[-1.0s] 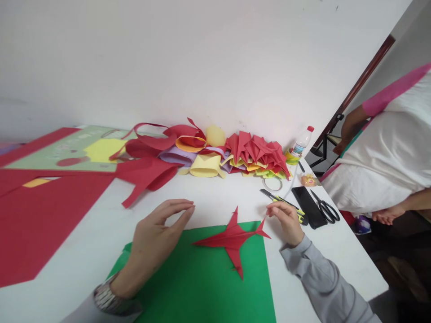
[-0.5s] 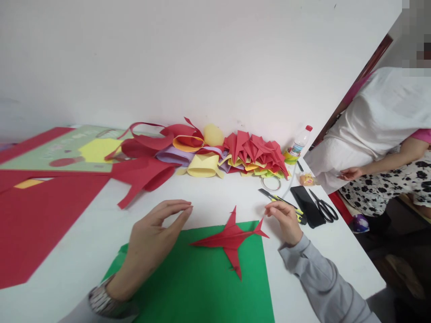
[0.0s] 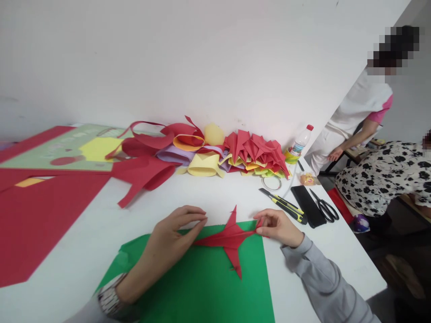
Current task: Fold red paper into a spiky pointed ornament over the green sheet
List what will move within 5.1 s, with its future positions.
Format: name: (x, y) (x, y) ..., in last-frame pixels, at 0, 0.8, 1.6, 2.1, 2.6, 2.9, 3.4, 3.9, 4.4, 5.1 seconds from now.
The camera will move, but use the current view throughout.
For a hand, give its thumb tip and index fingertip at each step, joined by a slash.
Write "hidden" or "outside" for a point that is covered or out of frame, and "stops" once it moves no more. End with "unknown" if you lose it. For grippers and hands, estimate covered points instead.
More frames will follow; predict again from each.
red spiky folded paper ornament: (232, 238) (232, 237) (242, 231) (248, 237) stops
left hand: (206, 219)/(207, 222) (213, 236)/(219, 243) (195, 268)/(224, 250) unknown
right hand: (255, 232)/(253, 220) (256, 228)/(258, 218) (250, 240)/(242, 241) (253, 235)/(253, 230) (249, 241)/(254, 229) (250, 238)/(253, 229) (250, 240)/(253, 228) (248, 243)/(253, 228) (250, 241)/(253, 228) (252, 237)/(254, 227)

